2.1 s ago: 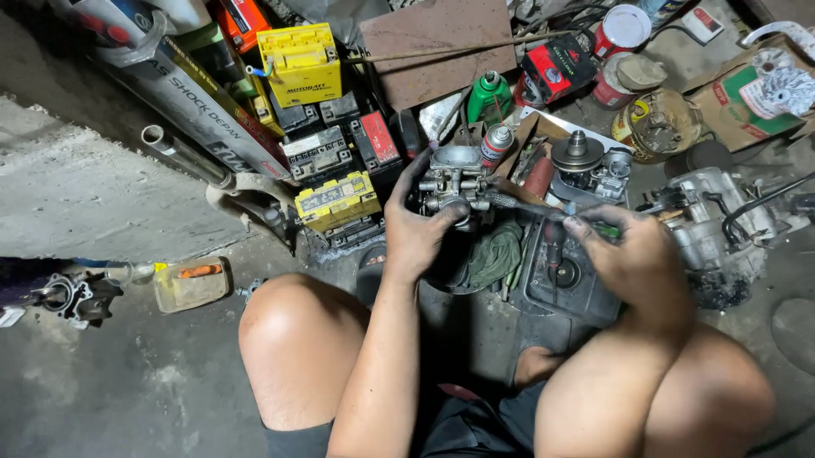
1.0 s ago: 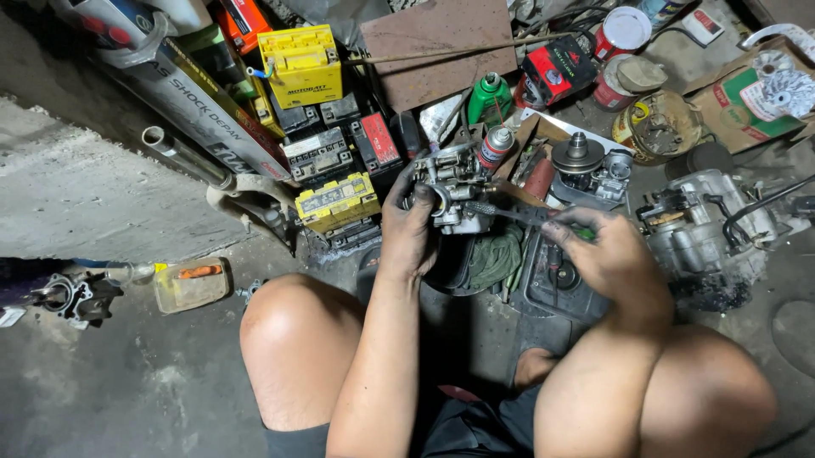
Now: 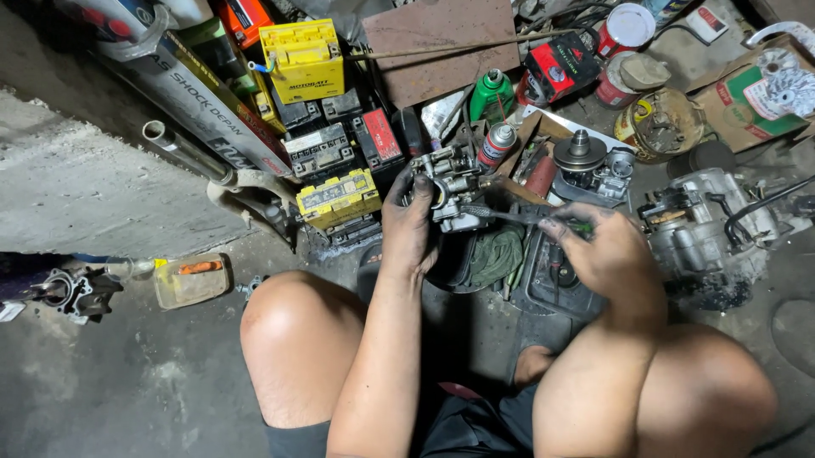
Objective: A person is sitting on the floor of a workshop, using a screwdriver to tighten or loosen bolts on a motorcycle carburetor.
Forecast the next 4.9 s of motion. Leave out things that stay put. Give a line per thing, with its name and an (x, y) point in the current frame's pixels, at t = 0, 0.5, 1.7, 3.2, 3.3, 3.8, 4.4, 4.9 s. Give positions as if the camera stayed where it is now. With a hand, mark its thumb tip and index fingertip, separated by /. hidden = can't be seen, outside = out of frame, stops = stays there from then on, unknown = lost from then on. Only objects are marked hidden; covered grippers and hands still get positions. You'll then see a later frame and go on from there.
green-handled wire brush: (527, 219) (541, 212) hidden (524, 221) (513, 227) (508, 230) (493, 227) (492, 233)
left hand: (426, 172)/(417, 158) (421, 178)/(419, 164) (369, 175)/(424, 166) (372, 170)/(426, 163) (383, 167)/(434, 165) (396, 158)/(427, 151) (395, 163)/(432, 154) (394, 165)/(430, 159)
right hand: (558, 232)/(558, 224) (565, 226)/(573, 223) (510, 225)/(509, 226) (544, 229)/(544, 235) (539, 235)/(541, 241) (535, 229)/(544, 236) (508, 234)/(529, 227) (507, 238)/(530, 233)

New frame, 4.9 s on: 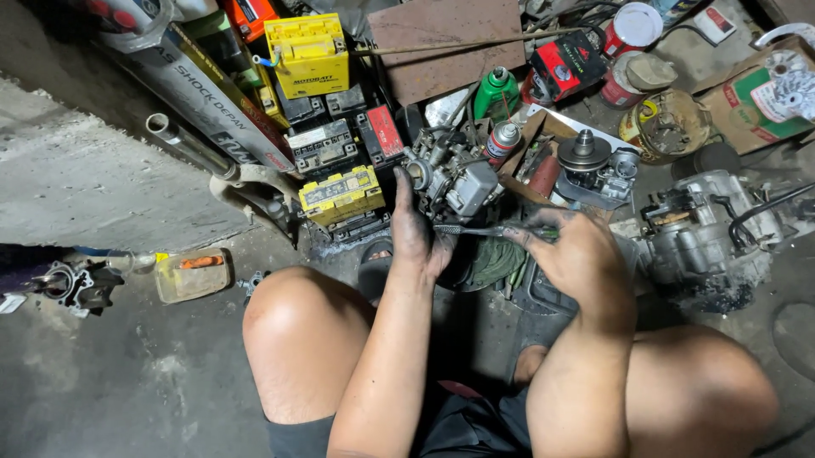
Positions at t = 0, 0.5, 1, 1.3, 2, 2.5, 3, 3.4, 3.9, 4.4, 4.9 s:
silver motorcycle carburetor: (450, 176) (452, 176) (456, 176) (449, 174) (443, 170) (439, 169) (445, 171) (451, 177) (451, 179) (460, 185) (485, 178)
green-handled wire brush: (495, 232) (502, 231) (510, 227) (506, 231) (498, 228) (507, 227) (497, 225) (506, 226) (517, 225) (526, 187) (527, 172)
left hand: (398, 162)/(434, 156) (400, 164)/(436, 157) (407, 160)/(436, 156) (394, 161)/(433, 151) (390, 158)/(427, 153) (379, 158)/(420, 155) (387, 158)/(431, 153) (395, 157)/(433, 155) (403, 154)/(422, 160) (422, 152)/(428, 165) (451, 156)/(438, 152)
right hand: (511, 237)/(534, 232) (526, 229)/(534, 232) (528, 229)/(546, 222) (524, 241)/(549, 230) (519, 240)/(543, 228) (532, 240)/(547, 231) (532, 218)/(533, 224) (537, 232)/(537, 233) (548, 235)/(545, 230) (530, 204)/(543, 200) (497, 209)/(523, 206)

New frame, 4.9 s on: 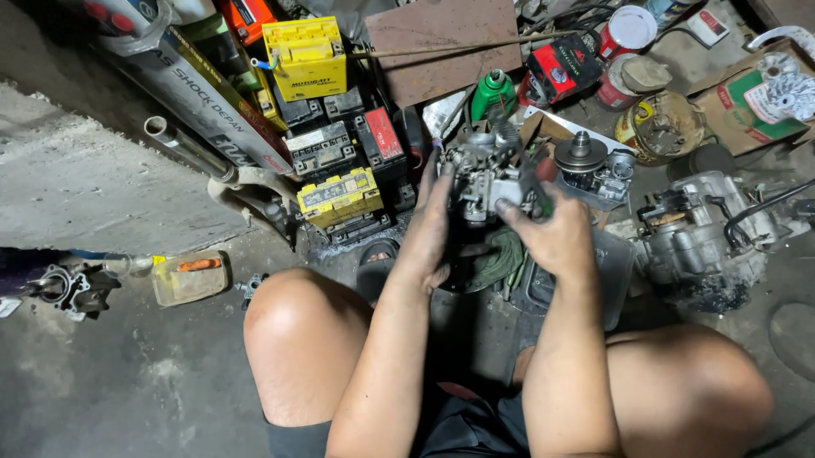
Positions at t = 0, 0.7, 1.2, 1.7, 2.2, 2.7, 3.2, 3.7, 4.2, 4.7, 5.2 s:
silver motorcycle carburetor: (484, 178) (460, 176) (442, 181) (441, 181) (444, 188) (463, 202) (464, 207) (463, 212) (467, 215) stops
green-handled wire brush: (526, 172) (501, 172) (507, 204) (524, 192) (544, 178) (548, 203) (551, 207) (552, 209) (565, 213) (572, 208) (565, 211)
left hand: (452, 156)/(437, 152) (441, 163)/(427, 165) (407, 150)/(413, 166) (403, 155)/(404, 169) (429, 167)/(415, 166) (465, 179)/(436, 173) (472, 186)/(438, 179) (471, 188)/(437, 182) (472, 199)/(438, 183) stops
right hand: (496, 209)/(522, 206) (488, 200)/(485, 203) (510, 217)/(519, 220) (488, 225)/(503, 221) (566, 186)/(561, 200) (561, 205)/(564, 220) (561, 208)/(568, 214) (563, 208)/(567, 208) (572, 220)/(582, 209) (588, 207)/(603, 205) (577, 213)/(583, 209)

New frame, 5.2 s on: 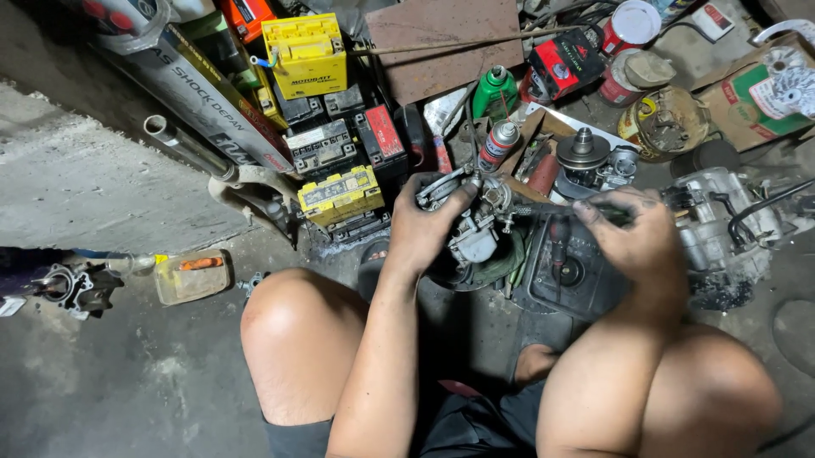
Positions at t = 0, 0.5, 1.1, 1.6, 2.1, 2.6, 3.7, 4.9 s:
silver motorcycle carburetor: (469, 215) (471, 220) (473, 234) (480, 261) (480, 264) (481, 267) (470, 229) (434, 189)
green-handled wire brush: (568, 210) (569, 206) (554, 217) (570, 243) (555, 246) (566, 234) (583, 209) hidden
left hand: (468, 193)/(443, 184) (460, 189)/(456, 185) (485, 209)/(436, 188) (495, 257)/(459, 212) (493, 256)/(461, 215) (493, 257)/(473, 219) (475, 215)/(440, 183) (385, 164)/(430, 171)
right hand: (579, 212)/(586, 207) (581, 209)/(584, 203) (563, 221)/(586, 212) (584, 245)/(601, 237) (569, 249)/(585, 234) (566, 240)/(580, 225) (602, 200)/(625, 203) (506, 225)/(515, 228)

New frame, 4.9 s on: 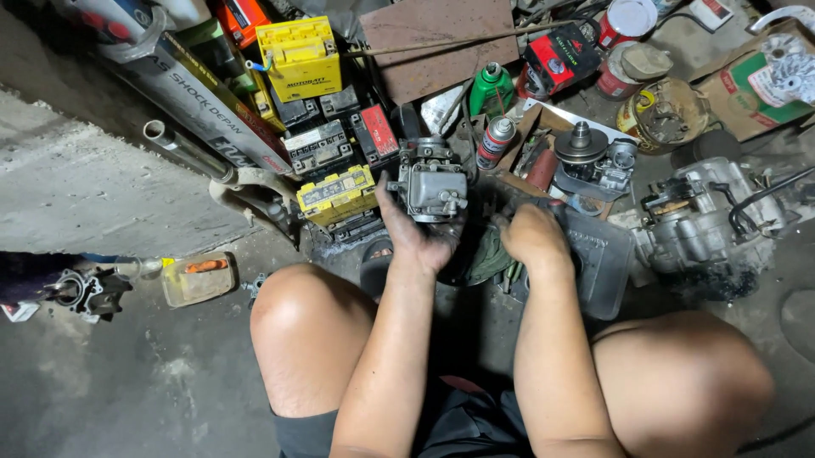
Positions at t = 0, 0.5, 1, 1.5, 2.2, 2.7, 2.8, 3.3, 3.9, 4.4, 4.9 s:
silver motorcycle carburetor: (432, 186) (454, 194) (472, 196) (475, 196) (431, 177) (436, 177) (437, 176) (440, 181) (446, 180) (447, 171) (449, 174)
green-handled wire brush: hidden hidden hidden hidden hidden (523, 196) (526, 195) (500, 218) (500, 220) stops
left hand: (383, 163)/(428, 168) (402, 167)/(453, 171) (426, 173)/(481, 187) (426, 166)/(469, 180) (392, 166)/(424, 164) (390, 164)/(421, 167) (391, 163)/(421, 167) (390, 161)/(426, 164) (396, 157)/(432, 168) (403, 153)/(438, 158) (403, 154)/(438, 158)
right hand: (506, 221)/(516, 223) (494, 222)/(479, 170) (470, 229)/(489, 171) (479, 224)/(496, 169) (494, 227)/(499, 217) (537, 214)/(535, 206) (539, 208)/(529, 203) (521, 231)/(507, 228) (517, 232)/(505, 229) (502, 239)/(497, 227) (513, 225)/(498, 227)

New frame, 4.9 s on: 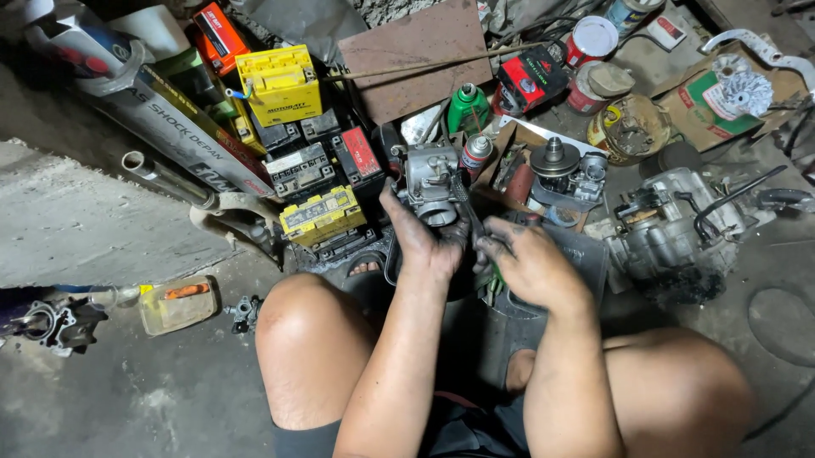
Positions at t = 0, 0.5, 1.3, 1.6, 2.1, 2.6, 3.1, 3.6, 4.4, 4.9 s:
silver motorcycle carburetor: (432, 184) (435, 186) (431, 185) (427, 185) (438, 187) (436, 185) (450, 187) (451, 187) (417, 187) (442, 197)
green-handled wire brush: (480, 230) (487, 233) (481, 226) (479, 234) (485, 229) (496, 226) (505, 222) (493, 226) (456, 274) (445, 284)
left hand: (387, 166)/(421, 170) (391, 165)/(426, 175) (386, 166)/(419, 175) (382, 164)/(416, 170) (397, 168)/(428, 175) (394, 169)/(427, 176) (403, 166)/(433, 177) (402, 163)/(430, 169) (373, 170)/(402, 165) (400, 179)/(434, 175)
right hand: (495, 231)/(482, 234) (498, 241)/(492, 255) (485, 236)/(480, 250) (492, 242)/(482, 246) (488, 240)/(487, 234) (515, 231)/(505, 224) (529, 233)/(529, 224) (512, 233)/(513, 224) (454, 260)/(461, 258) (462, 239)/(464, 246)

